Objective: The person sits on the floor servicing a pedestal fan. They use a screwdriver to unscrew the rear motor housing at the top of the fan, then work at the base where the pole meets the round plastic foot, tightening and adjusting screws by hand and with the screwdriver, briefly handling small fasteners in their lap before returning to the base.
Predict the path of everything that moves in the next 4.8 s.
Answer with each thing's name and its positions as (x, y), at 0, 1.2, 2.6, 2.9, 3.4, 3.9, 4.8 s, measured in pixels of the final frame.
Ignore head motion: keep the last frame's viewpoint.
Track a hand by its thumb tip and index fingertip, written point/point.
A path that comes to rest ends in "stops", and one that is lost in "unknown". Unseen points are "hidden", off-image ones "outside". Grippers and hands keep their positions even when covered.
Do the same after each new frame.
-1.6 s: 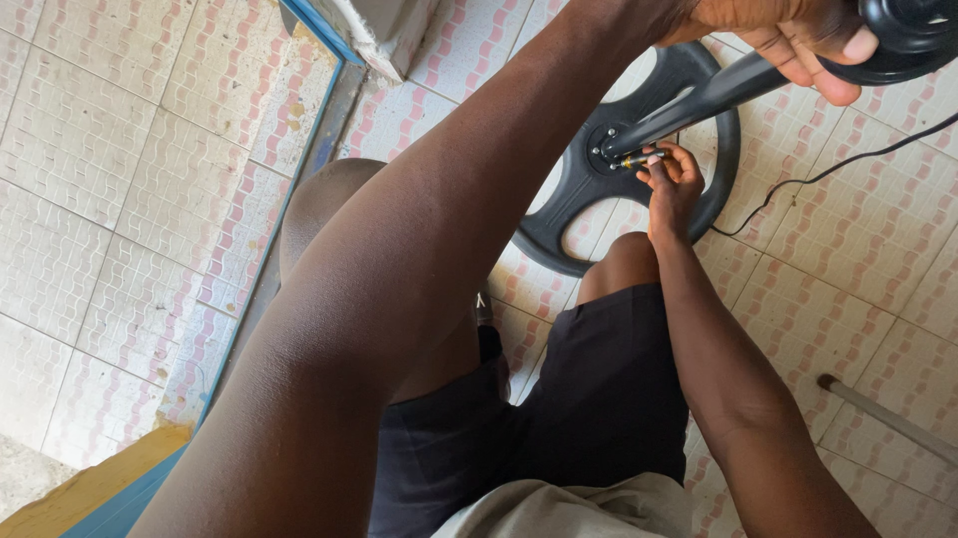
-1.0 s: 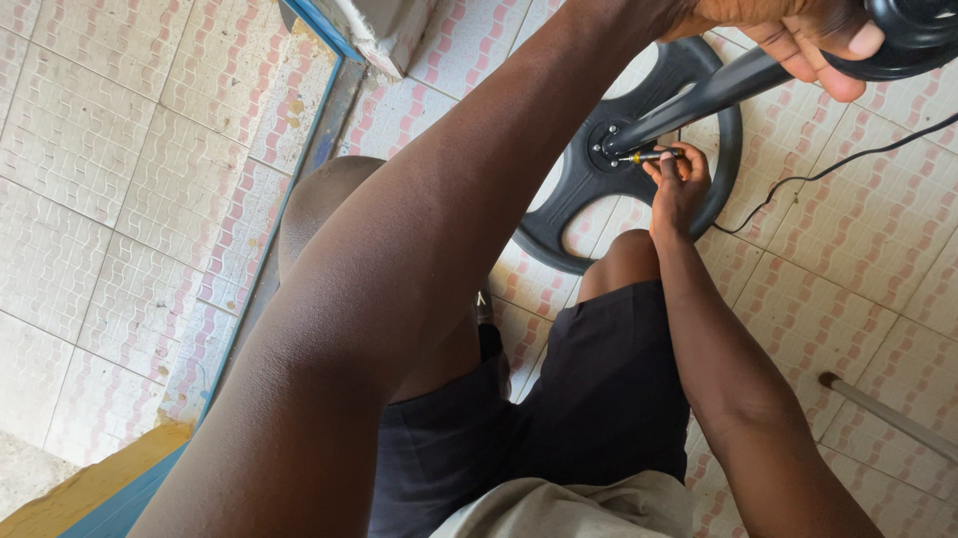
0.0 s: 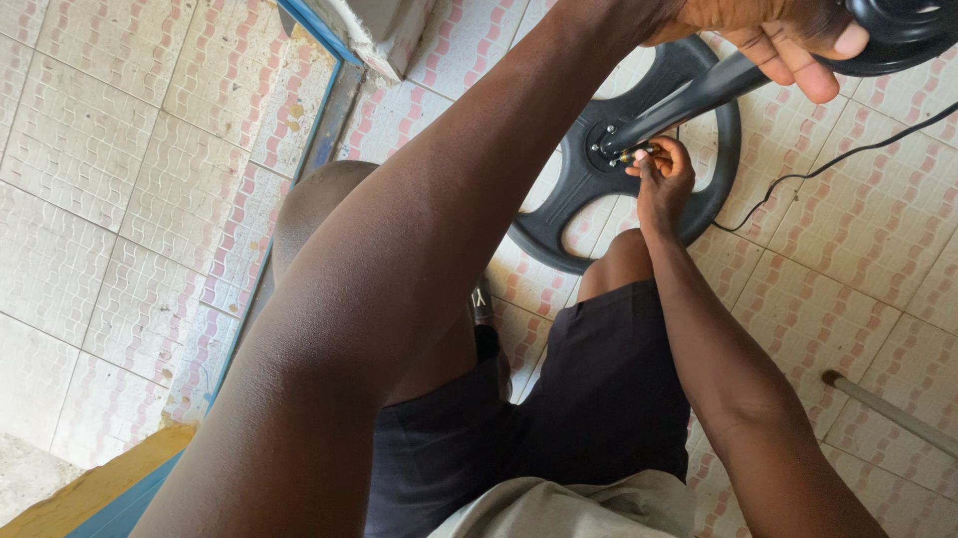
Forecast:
round black plastic pole collar: (892, 24) (880, 25) (828, 44) (783, 64) (710, 85) (670, 109) (638, 120)
left hand: (835, 46)/(835, 38) (846, 63)/(831, 51) (730, 64)/outside (706, 87)/outside (658, 103)/(696, 34) (632, 107)/(634, 86) (590, 182)/(591, 176)
right hand: (639, 149)/(646, 136) (630, 146)/(640, 134) (630, 153)/(639, 143) (628, 148)/(646, 144) (631, 151)/(636, 139) (620, 153)/(635, 139) (621, 162)/(638, 147)

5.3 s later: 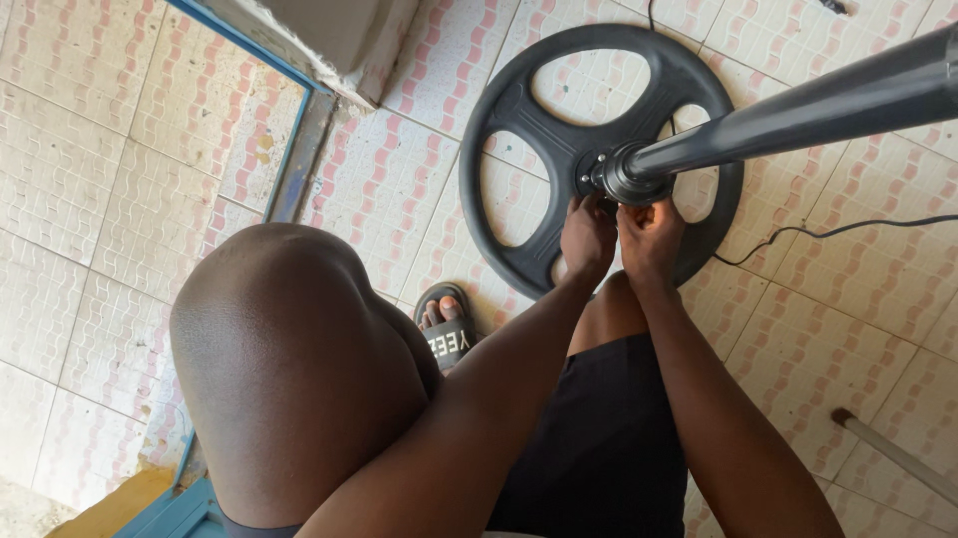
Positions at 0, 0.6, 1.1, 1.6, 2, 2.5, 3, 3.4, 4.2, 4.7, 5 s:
left hand: (607, 207)/(605, 189) (612, 208)/(613, 186) (586, 193)/(584, 186) (607, 220)/(604, 190) (607, 216)/(601, 187) (603, 208)/(607, 197) (600, 203)/(605, 190) (597, 198)/(599, 194) (600, 203)/(607, 198) (601, 201)/(609, 191) (596, 206)/(603, 188)
right hand: (619, 205)/(631, 196) (634, 198)/(652, 186) (641, 195)/(657, 181) (645, 193)/(656, 176) (638, 186)/(650, 175) (644, 194)/(653, 177) (634, 192)/(636, 191) (640, 195)/(639, 188) (630, 194)/(634, 188) (628, 191)/(647, 178) (630, 199)/(641, 188)

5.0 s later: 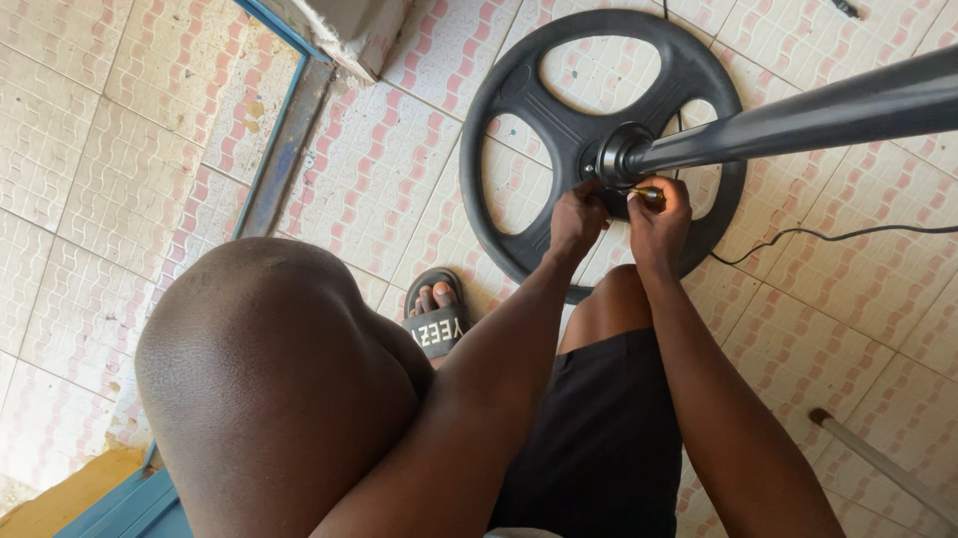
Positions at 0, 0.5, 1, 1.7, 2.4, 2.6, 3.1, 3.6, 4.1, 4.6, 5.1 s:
right hand: (630, 193)/(642, 181) (641, 186)/(657, 164) (641, 199)/(644, 188) (626, 197)/(638, 188) (638, 195)/(647, 185) (639, 196)/(651, 189) (636, 203)/(644, 187) (642, 189)/(635, 183) (665, 186)/(657, 182) (672, 189)/(656, 183) (663, 178)/(657, 167)

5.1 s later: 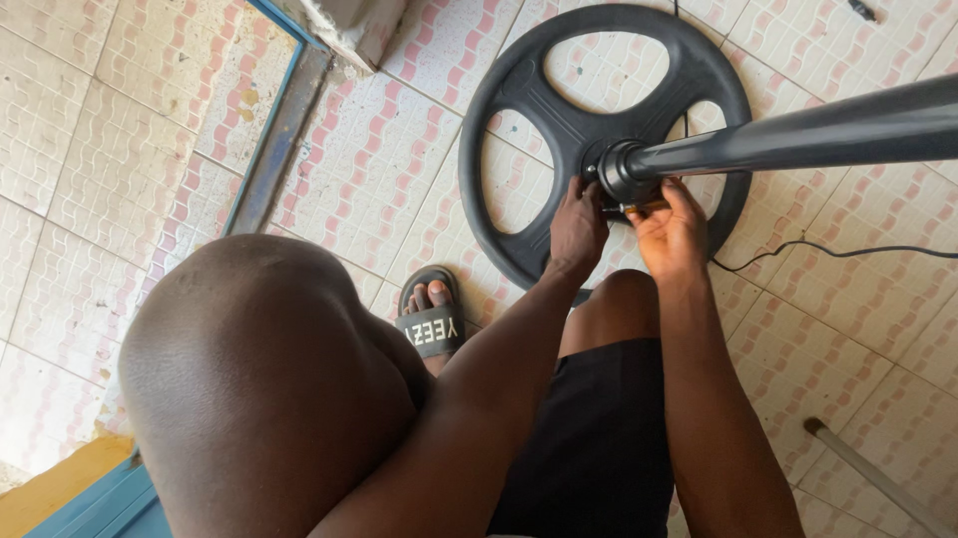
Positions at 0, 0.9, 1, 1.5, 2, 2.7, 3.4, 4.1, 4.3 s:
small yellow and black screwdriver: (639, 208) (657, 208) (657, 202) (655, 194) stops
left hand: (599, 203)/(604, 187) (625, 192)/(610, 191) (637, 185)/(618, 187) (634, 188)/(615, 188) (638, 191)/(624, 193) (639, 187)/(620, 185) (637, 186)/(619, 187) (626, 177)/(621, 186) (595, 183)/(618, 178)
right hand: (667, 181)/(662, 169) (680, 201)/(688, 195) (664, 201)/(674, 191) (645, 195)/(654, 180) (643, 189)/(652, 171) (646, 188)/(655, 174) (648, 189)/(657, 178) (646, 181)/(662, 173) (650, 187)/(661, 169)

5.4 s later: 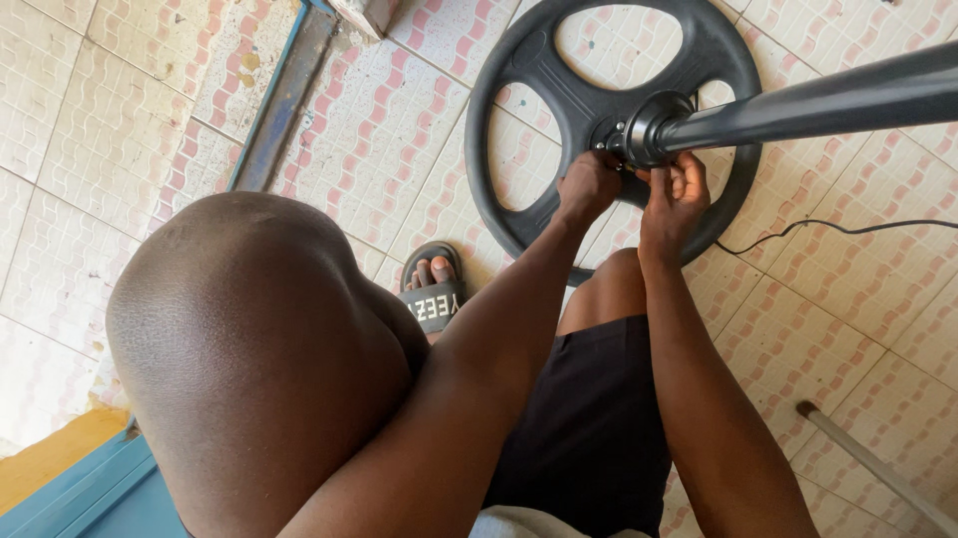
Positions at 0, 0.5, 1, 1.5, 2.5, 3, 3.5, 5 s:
small yellow and black screwdriver: (653, 170) (662, 171) (659, 171) (657, 164) (648, 177) (642, 180) (655, 173) (622, 167)
round black plastic pole collar: (659, 131) (659, 131) (659, 131) (659, 131) (659, 131) (659, 131) (659, 131) (786, 126)
left hand: (611, 171)/(621, 162) (609, 167)/(616, 161) (602, 175)/(612, 160) (608, 171)/(611, 162) (603, 171)/(608, 164) (603, 174)/(608, 168) (606, 173)/(605, 166) (683, 149)/(739, 83)
right hand: (658, 161)/(668, 143) (656, 164)/(659, 152) (653, 174)/(662, 155) (659, 166)/(671, 149) (654, 162)/(664, 156) (656, 185)/(646, 176) (679, 171)/(676, 164) (612, 159)/(623, 152)

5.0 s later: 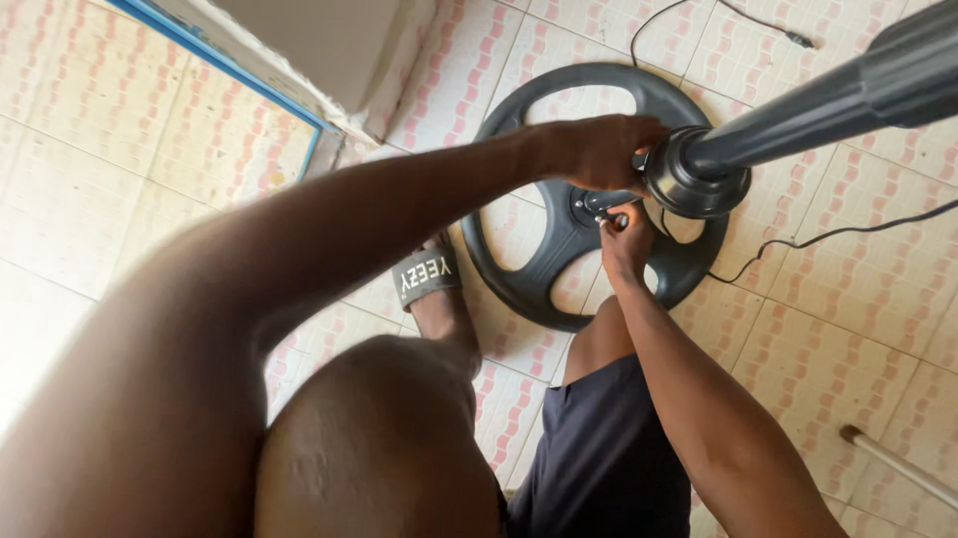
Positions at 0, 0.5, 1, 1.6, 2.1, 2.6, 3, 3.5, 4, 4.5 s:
round black plastic pole collar: (698, 172) (672, 167) (746, 115) (810, 96) (837, 101) (851, 104) stops
left hand: (652, 197)/(687, 136) (657, 189)/(664, 175) (688, 139)/(669, 98) (731, 193)/(719, 135) (764, 173)/(746, 138) (787, 178)/(766, 140) (788, 171)/(772, 132) (790, 172)/(777, 125) (781, 176)/(755, 142) (783, 179)/(763, 133)
right hand: (599, 213)/(607, 206) (603, 218)/(612, 212) (591, 204)/(601, 195) (593, 199)/(611, 190) (591, 204)/(609, 193) (600, 204)/(621, 186) (596, 203)/(612, 190) (597, 205)/(614, 192) (593, 205)/(614, 189) (598, 200)/(620, 183)

